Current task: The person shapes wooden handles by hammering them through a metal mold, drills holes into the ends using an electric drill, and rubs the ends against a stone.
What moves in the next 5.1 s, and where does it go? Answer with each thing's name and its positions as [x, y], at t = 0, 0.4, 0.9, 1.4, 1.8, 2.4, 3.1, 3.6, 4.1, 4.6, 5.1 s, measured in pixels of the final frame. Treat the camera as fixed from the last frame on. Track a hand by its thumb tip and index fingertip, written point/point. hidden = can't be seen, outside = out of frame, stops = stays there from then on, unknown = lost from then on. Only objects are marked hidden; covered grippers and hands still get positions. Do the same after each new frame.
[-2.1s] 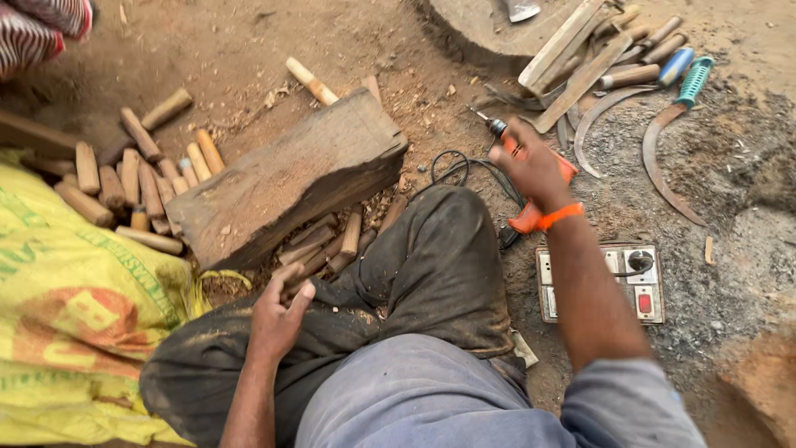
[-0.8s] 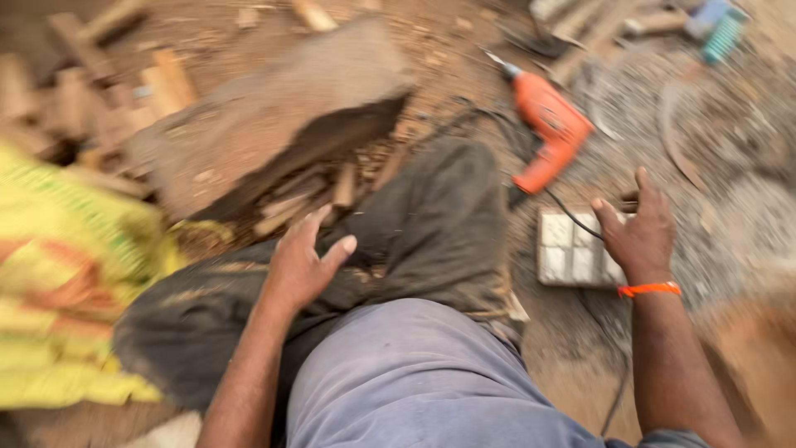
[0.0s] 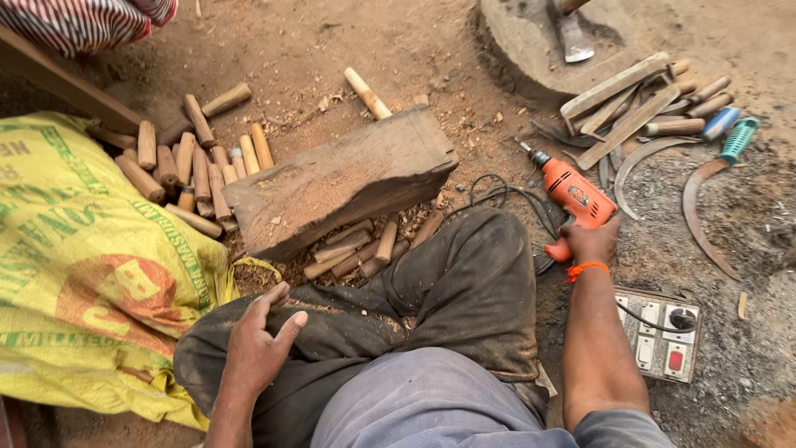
orange electric drill: [577, 199] [604, 191] [484, 273] [449, 305] [460, 301] [468, 300] [381, 307] [292, 364] [354, 355] stops
left hand: [307, 315]/[283, 283] [368, 298]/[357, 265] [392, 261]/[420, 251] [394, 269]/[422, 271] [402, 267]/[424, 270] [405, 269]/[422, 268] [334, 250]/[340, 250] [350, 301]/[350, 304] [346, 314]/[335, 305] [326, 305]/[328, 303] [348, 304]/[338, 298]
right hand: [564, 229]/[618, 213] [592, 229]/[626, 211] [500, 341]/[535, 309] [456, 376]/[457, 345] [462, 361]/[465, 343] [474, 359]/[474, 328] [430, 323]/[421, 299] [607, 278]/[631, 251] [478, 225]/[495, 201] [477, 247]/[475, 240] [484, 251]/[461, 255]

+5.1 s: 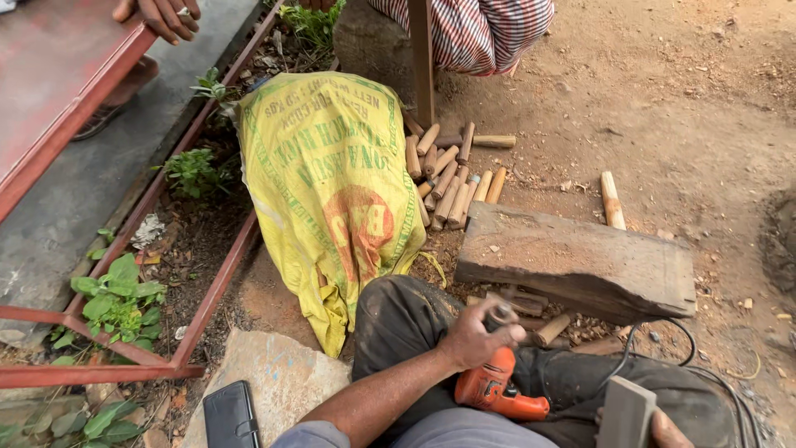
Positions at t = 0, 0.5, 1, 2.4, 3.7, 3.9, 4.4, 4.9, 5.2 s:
orange electric drill: [489, 371] [498, 310] [493, 305] [501, 308] [509, 304] [508, 305] [508, 301] stops
grey rectangular sharpening stone: [626, 416] [650, 414] [643, 429] [616, 426] [611, 294] [573, 269] [584, 241] [567, 249] [535, 248]
left hand: [520, 330]/[510, 320] [526, 280]/[529, 268] [514, 273]/[506, 268] [507, 273]/[491, 267] [520, 281]/[503, 280] stops
right hand: [662, 390]/[623, 377] [681, 403]/[642, 376] [657, 409]/[634, 389] [612, 421]/[616, 378] [582, 319]/[614, 296] [558, 292]/[599, 261] [553, 270]/[594, 238] [555, 280]/[580, 246] [523, 278]/[540, 240]

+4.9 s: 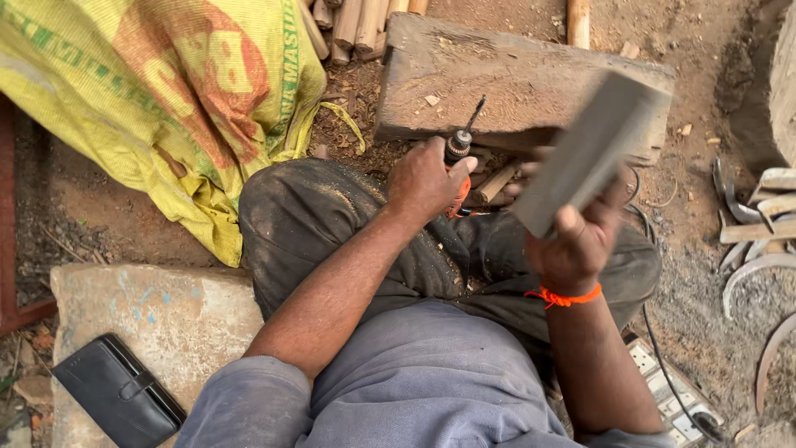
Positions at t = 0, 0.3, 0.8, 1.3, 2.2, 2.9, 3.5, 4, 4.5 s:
orange electric drill: [459, 189] [462, 185] [465, 178] [467, 192] [460, 219] [475, 234] [463, 209] [478, 213] [479, 212]
grey rectangular sharpening stone: [587, 154] [519, 131] [499, 61] [530, 81] [647, 228] [631, 233] [556, 173] [520, 97] [526, 87]
left hand: [473, 165]/[444, 159] [475, 158]/[445, 153] [475, 161]/[448, 160] [478, 166]/[458, 157] outside/[6, 78] [501, 206]/[460, 177] [478, 177]/[453, 171] [493, 188]/[461, 167] [491, 183]/[467, 160]
right hand: [564, 215]/[605, 144] [491, 173]/[535, 121] [485, 121]/[502, 64] [508, 134]/[553, 77] [654, 253]/[662, 199] [625, 253]/[663, 203] [519, 205]/[564, 167] [497, 150]/[522, 99] [502, 142]/[532, 88]

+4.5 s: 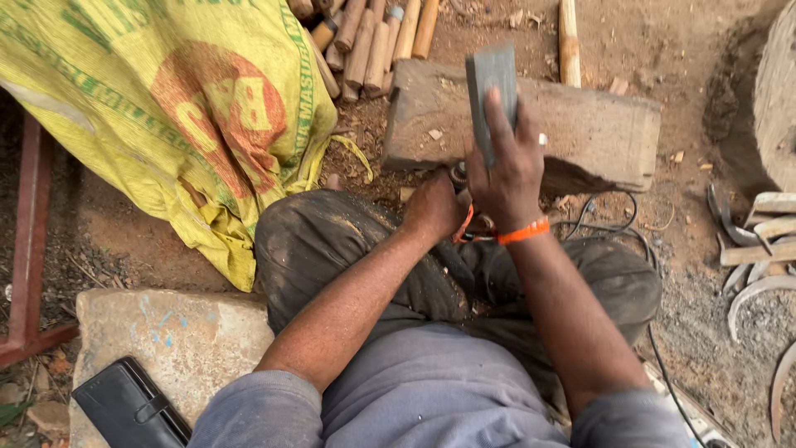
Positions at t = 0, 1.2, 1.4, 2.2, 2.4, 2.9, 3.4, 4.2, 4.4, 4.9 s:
grey rectangular sharpening stone: [493, 105] [496, 163] [490, 108] [496, 136] [539, 93] [492, 93] [491, 120] [501, 145] [488, 111] [487, 143]
left hand: [474, 192]/[453, 174] [474, 188]/[454, 181] [471, 189]/[452, 181] [465, 192]/[450, 185] [478, 184]/[459, 180] [474, 189]/[451, 174] [481, 192]/[471, 187] [485, 192]/[458, 193] [484, 190]/[468, 193] [479, 186]/[466, 186]
right hand: [478, 152]/[497, 104] [478, 186]/[495, 141] [476, 156]/[490, 107] [475, 172]/[496, 129] [508, 138]/[544, 97] [476, 144]/[495, 96] [478, 165]/[493, 119] [484, 175]/[500, 133] [477, 158]/[492, 113] [471, 177]/[486, 135]

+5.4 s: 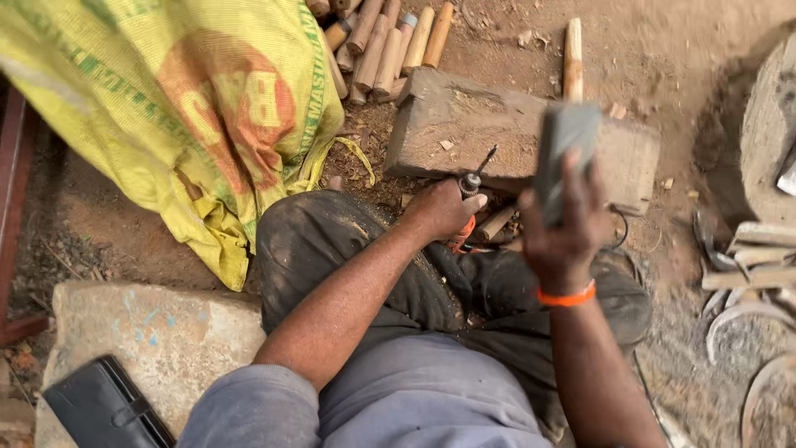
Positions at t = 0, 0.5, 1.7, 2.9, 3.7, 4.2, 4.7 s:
orange electric drill: [465, 225] [467, 222] [464, 225] [453, 214] stops
grey rectangular sharpening stone: [566, 159] [504, 164] [577, 242] [519, 174] [507, 118] [517, 123] [510, 117]
left hand: [482, 199]/[466, 202] [487, 199]/[464, 198] [475, 205]/[456, 194] [491, 129]/[490, 106] [499, 76]/[483, 88] [506, 75]/[487, 87] [491, 68]/[470, 85]
right hand: [528, 193]/[565, 155] [485, 192]/[506, 153] [564, 268]/[598, 224] [501, 208]/[522, 166] [495, 165]/[509, 119] [497, 162]/[517, 119] [494, 156]/[510, 110]

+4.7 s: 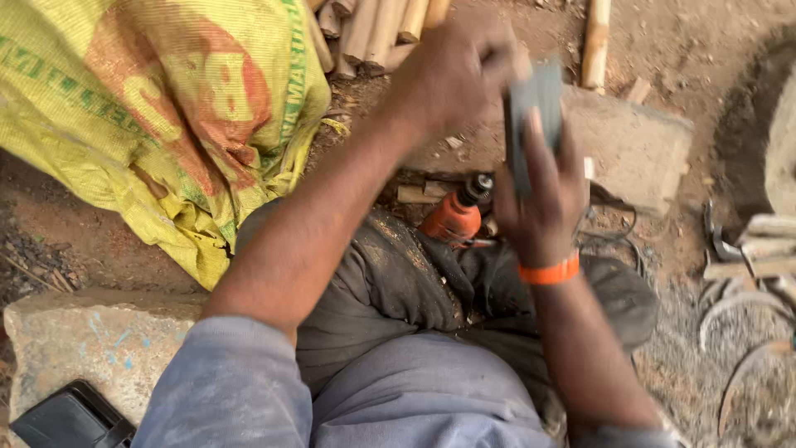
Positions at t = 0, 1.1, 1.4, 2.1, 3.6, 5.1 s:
orange electric drill: [454, 218] [476, 230] [479, 231] [483, 218] [478, 226] [476, 230]
grey rectangular sharpening stone: [534, 124] [581, 200] [560, 209] [597, 216] [629, 193] [536, 210]
left hand: [516, 62]/[489, 80] [488, 215]/[457, 201] stops
right hand: [509, 167]/[536, 120] [545, 233]/[591, 193] [527, 237]/[563, 200] [560, 245]/[613, 215] [570, 222]/[630, 189] [502, 219]/[539, 182]

